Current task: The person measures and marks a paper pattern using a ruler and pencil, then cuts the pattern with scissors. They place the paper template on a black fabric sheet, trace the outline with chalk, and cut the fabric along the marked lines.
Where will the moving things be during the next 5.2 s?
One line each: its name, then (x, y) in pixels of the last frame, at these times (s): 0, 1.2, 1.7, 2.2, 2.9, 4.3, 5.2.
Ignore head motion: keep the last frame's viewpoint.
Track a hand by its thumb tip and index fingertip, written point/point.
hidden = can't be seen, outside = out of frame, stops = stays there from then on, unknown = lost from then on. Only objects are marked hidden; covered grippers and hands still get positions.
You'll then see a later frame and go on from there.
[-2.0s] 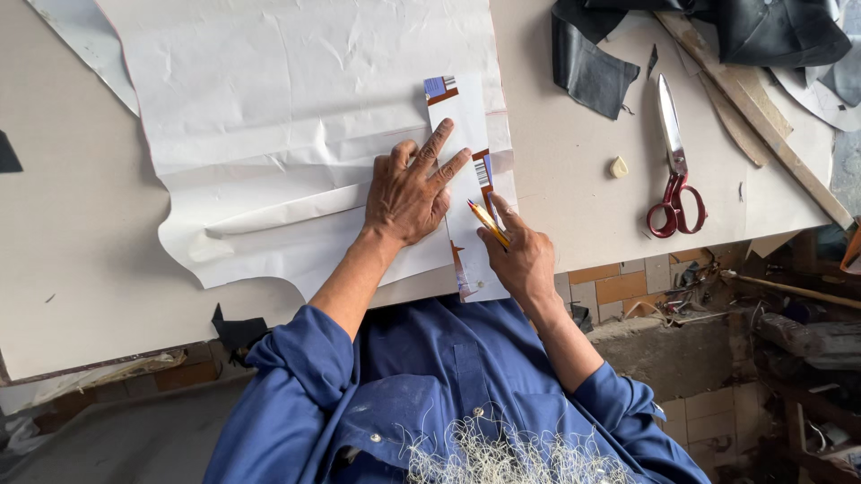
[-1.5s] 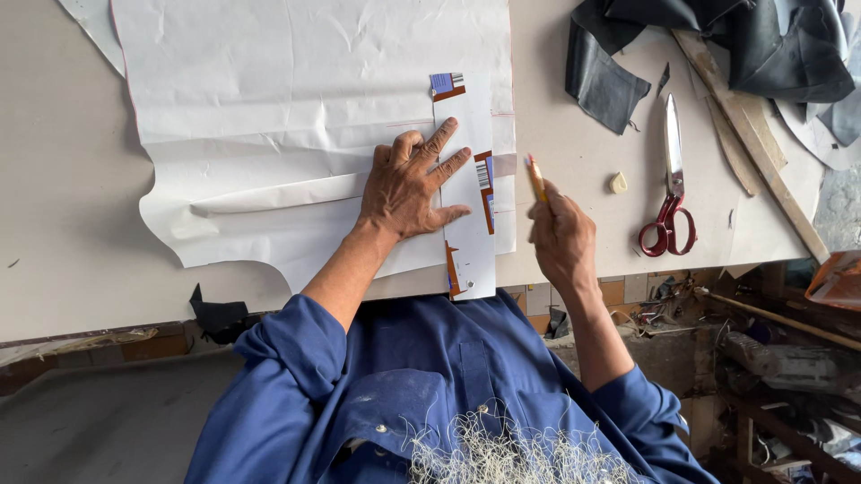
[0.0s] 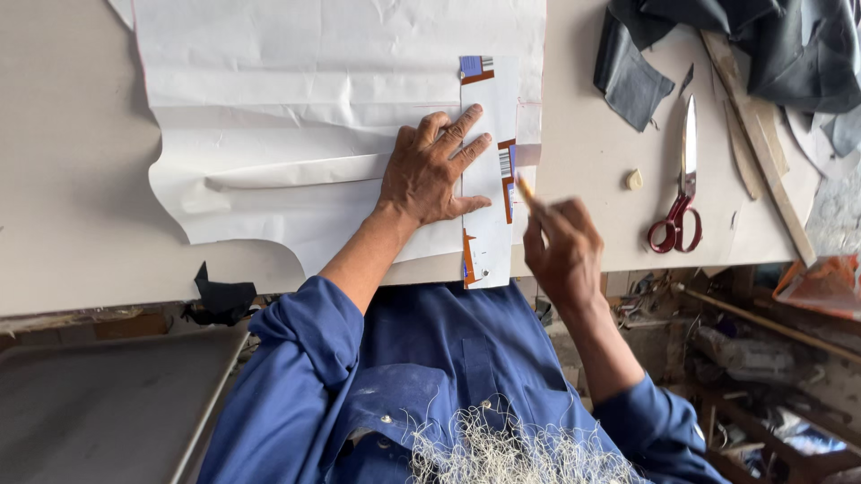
white cardboard strip ruler: (487, 172) hidden hidden (467, 302) (541, 318) (517, 316) (403, 284)
pair of yellow pencils: (530, 199) hidden hidden (627, 239) stops
yellow and white measuring tape: hidden (552, 249) (567, 234) (546, 319) outside (638, 218) (637, 210)
small white paper scrap: hidden (516, 324) (550, 320) (550, 320) hidden hidden hidden
left hand: (486, 212)/(485, 142) (468, 268)/(463, 222) unknown
right hand: (535, 216)/(533, 200) (504, 341)/(505, 335) (538, 272)/(536, 265) (533, 354)/(530, 343) outside (534, 239)/(527, 240) (539, 242)/(537, 243)

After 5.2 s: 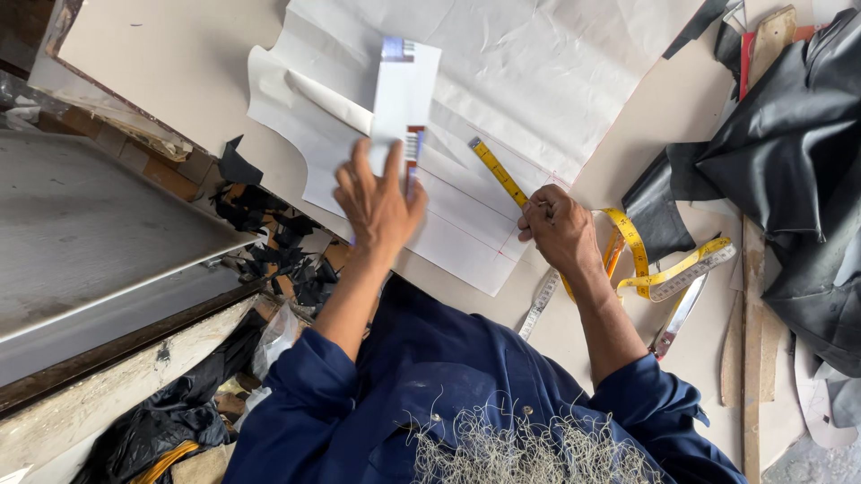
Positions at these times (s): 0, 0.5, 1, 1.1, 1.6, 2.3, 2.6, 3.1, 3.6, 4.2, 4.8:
white cardboard strip ruler: (401, 124) (368, 139) stops
yellow and white measuring tape: (627, 242) (629, 237) (624, 234) (625, 236) (629, 237) (630, 232) (627, 228) (627, 226) (624, 225) (627, 231) (590, 220)
left hand: (418, 191)/(399, 151) (453, 189)/(454, 159) (459, 217)/(449, 173) (458, 214)/(449, 183) (454, 188)/(446, 173) (437, 163)/(429, 160) (439, 163)/(428, 158) (438, 164)/(435, 161) (435, 162)/(438, 158) (441, 176)/(442, 165) (465, 221)/(463, 187)
right hand: (530, 206)/(527, 211) (525, 207)/(527, 209) (524, 225)/(518, 218) (525, 229)/(518, 218) (521, 226)/(520, 214) (523, 212)/(524, 204) (527, 210)/(525, 203) (530, 208)/(523, 201) (527, 205)/(522, 197) (526, 202)/(523, 195) (625, 247)/(594, 239)

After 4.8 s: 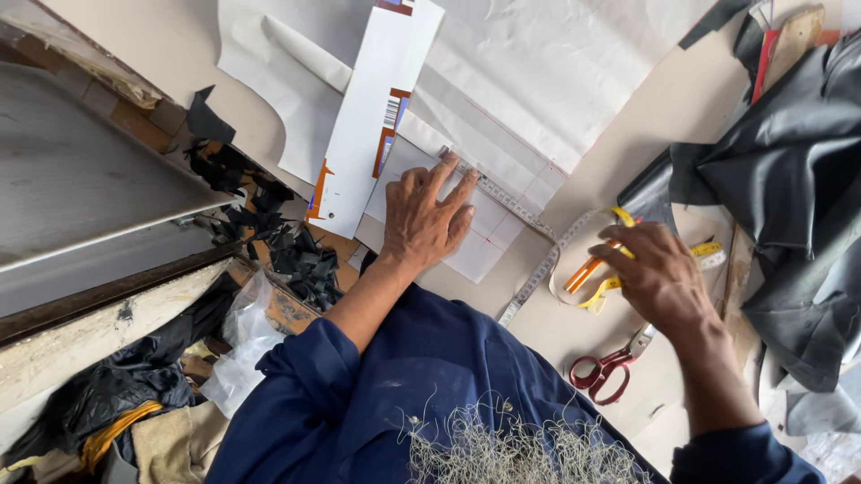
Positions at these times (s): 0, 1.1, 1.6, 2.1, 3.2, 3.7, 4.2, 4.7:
pair of yellow pencils: (589, 269) (496, 110) (490, 110) (484, 116) (592, 126) (514, 196) (462, 221) (464, 200)
yellow and white measuring tape: (592, 226) (555, 248) (556, 240) (556, 240) (562, 247) (564, 281) (613, 260) (611, 243)
left hand: (467, 210)/(470, 174) (470, 215)/(474, 181) (470, 212)/(474, 176) (469, 210)/(475, 174) (471, 214)/(476, 178) (463, 221)/(469, 183) (409, 179)/(423, 137) (405, 90)/(418, 57)
right hand: (625, 259)/(597, 247) (472, 126)/(479, 116) (458, 127)/(472, 114) (452, 137)/(467, 119) (572, 132)/(556, 138) (512, 209)/(517, 196) (492, 225)/(464, 184) (490, 213)/(468, 170)

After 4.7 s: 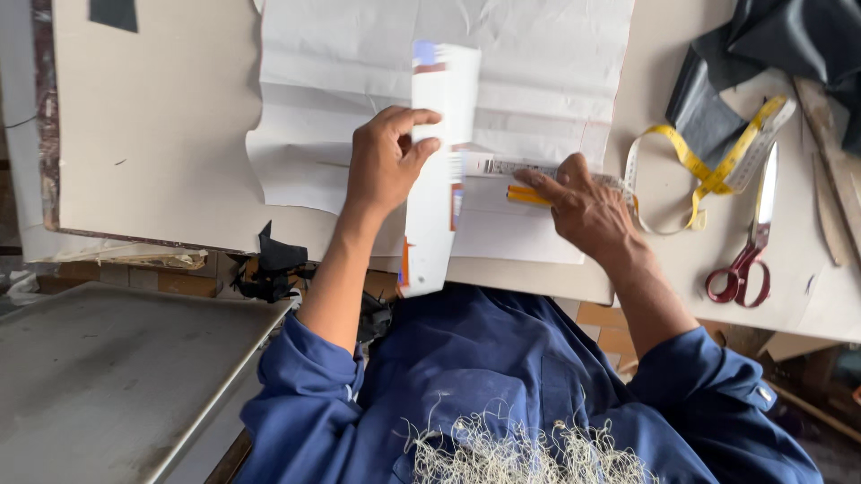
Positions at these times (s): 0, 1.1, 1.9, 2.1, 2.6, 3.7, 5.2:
white cardboard strip ruler: (436, 167) (454, 143) (451, 140) (451, 138) (452, 138) (450, 140) (449, 144)
pair of yellow pencils: (530, 196) (530, 177) (573, 121) (566, 110) (505, 112) (483, 195) (532, 207)
yellow and white measuring tape: (675, 156) (655, 109) (624, 113) stops
left hand: (440, 144)/(436, 114) (464, 168)/(453, 86) (462, 167)/(451, 84) (460, 167)/(451, 83) (453, 168)/(444, 84) (455, 169)/(444, 86) (456, 171)/(448, 91)
right hand: (558, 194)/(520, 172) (555, 179)/(518, 153) (554, 121)/(534, 139) (542, 99)/(521, 122) (489, 97)/(488, 90) (468, 187)/(469, 181) (520, 189)/(519, 185)

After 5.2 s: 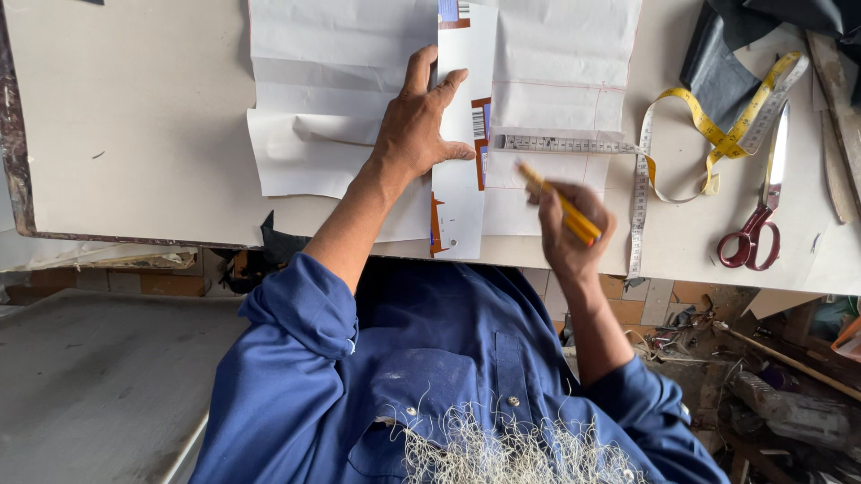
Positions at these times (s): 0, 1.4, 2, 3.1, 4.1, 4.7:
white cardboard strip ruler: (461, 129) (456, 126) (397, 166) (407, 153) (410, 156) (414, 151)
pair of yellow pencils: (560, 204) (553, 142) (508, 153) (499, 161) (485, 162) (486, 162)
left hand: (471, 161)/(460, 72) (467, 153)/(451, 83) (420, 184)/(385, 150) (429, 184)/(397, 136) stops
right hand: (547, 185)/(544, 179) (528, 177)/(532, 143) (507, 207)/(492, 160) (498, 211)/(484, 170) (463, 164)/(455, 155) (486, 183)/(477, 153)

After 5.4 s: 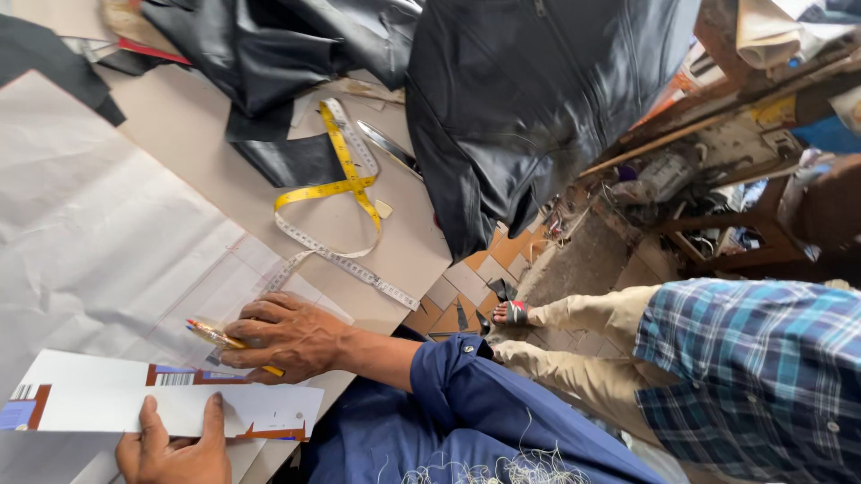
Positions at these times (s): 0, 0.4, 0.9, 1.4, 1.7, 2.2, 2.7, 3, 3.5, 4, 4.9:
white cardboard strip ruler: (164, 401) (171, 384) (190, 431) (174, 451) (149, 460) (142, 465) outside (95, 440) (106, 414) stops
pair of yellow pencils: (234, 347) (217, 386) (217, 386) (217, 386) (224, 393) (263, 394) stops
left hand: (219, 402)/(156, 397) (218, 389)/(156, 388) (230, 419)/(166, 429) (209, 442)/(138, 446) (194, 453)/(120, 458) (183, 464)/(109, 463) outside (110, 461)/(68, 420) (128, 433)/(83, 395) (137, 428)/(88, 392) (136, 431)/(85, 393)
right hand: (252, 382)/(225, 362) (384, 251)/(396, 204) (442, 151)/(461, 168) (288, 375)/(247, 392) (197, 441)/(153, 455) (197, 428)/(184, 440) (238, 415)/(184, 414) (244, 416)/(184, 415) (248, 412)/(193, 408) (247, 407)/(195, 405) (249, 418)/(193, 410)

